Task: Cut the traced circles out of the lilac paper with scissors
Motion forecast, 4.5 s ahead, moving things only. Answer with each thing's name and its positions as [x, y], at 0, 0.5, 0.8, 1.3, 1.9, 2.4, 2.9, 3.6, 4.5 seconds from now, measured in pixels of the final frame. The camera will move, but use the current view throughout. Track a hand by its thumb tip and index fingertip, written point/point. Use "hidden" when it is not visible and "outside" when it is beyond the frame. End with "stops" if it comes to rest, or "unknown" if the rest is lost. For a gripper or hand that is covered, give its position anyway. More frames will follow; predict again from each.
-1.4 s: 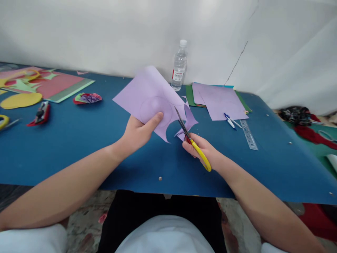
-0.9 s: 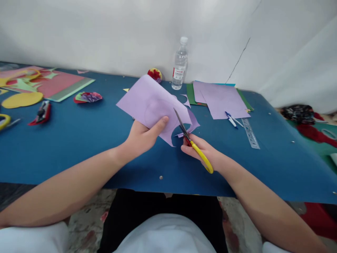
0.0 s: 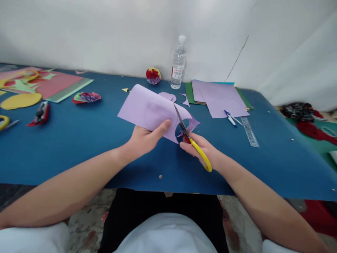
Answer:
left hand: [173, 120]/[165, 131] [173, 119]/[163, 135] [173, 119]/[162, 135] [173, 119]/[161, 135] [172, 118]/[160, 136] [171, 119]/[167, 130] [170, 118]/[161, 136] [164, 113]/[162, 128] [166, 113]/[161, 129]

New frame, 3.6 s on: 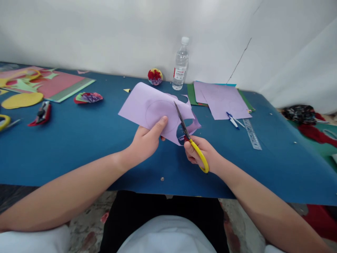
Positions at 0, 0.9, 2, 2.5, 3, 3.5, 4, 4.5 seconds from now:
left hand: [168, 115]/[165, 130] [169, 114]/[163, 131] [169, 112]/[167, 121] [171, 115]/[171, 112] [174, 119]/[173, 115] [172, 117]/[173, 114] [172, 116]/[173, 113] [170, 114]/[171, 108]

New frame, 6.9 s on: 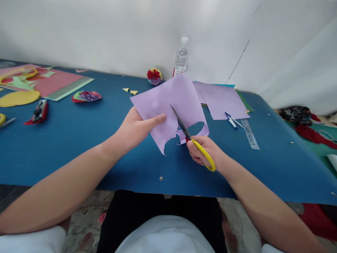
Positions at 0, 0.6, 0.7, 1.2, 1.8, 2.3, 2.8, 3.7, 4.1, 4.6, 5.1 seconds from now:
left hand: [170, 115]/[167, 103] [171, 116]/[168, 104] [172, 118]/[168, 105] [173, 120]/[169, 107] [170, 117]/[164, 104] [170, 116]/[164, 105] [170, 116]/[166, 108] [169, 119]/[167, 114] [168, 122]/[166, 121] [168, 124]/[169, 120] [170, 124]/[170, 117]

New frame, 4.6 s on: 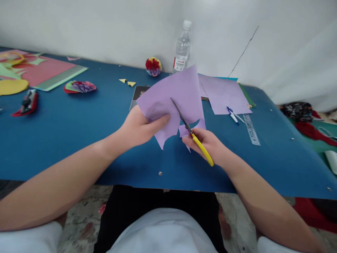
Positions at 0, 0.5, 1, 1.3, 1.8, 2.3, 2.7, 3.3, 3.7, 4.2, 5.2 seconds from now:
lilac paper sheet with traced circles and cut-outs: [173, 101] [172, 102] [172, 102] [172, 102] [172, 103] [180, 110] stops
left hand: [168, 117]/[169, 113] [170, 118]/[170, 111] [170, 118]/[170, 111] [170, 118]/[170, 111] [170, 119]/[170, 112] [172, 120]/[169, 122] [172, 121]/[169, 123] [169, 122]/[165, 124] [169, 122]/[165, 124] [170, 123]/[167, 124] [170, 125]/[168, 124]
right hand: [179, 140]/[190, 143] [180, 139]/[191, 143] [182, 137]/[191, 143] [182, 138]/[190, 143] [180, 140]/[191, 144] [179, 146]/[188, 146] stops

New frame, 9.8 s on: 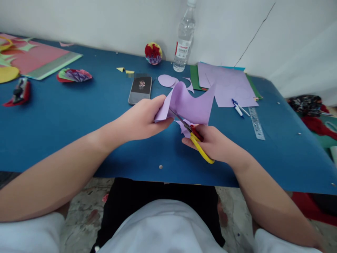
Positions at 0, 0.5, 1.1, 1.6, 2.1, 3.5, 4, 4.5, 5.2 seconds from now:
right hand: [181, 141]/[189, 139] [181, 141]/[191, 140] [181, 143]/[190, 140] [181, 143]/[191, 140] [181, 142]/[194, 140] stops

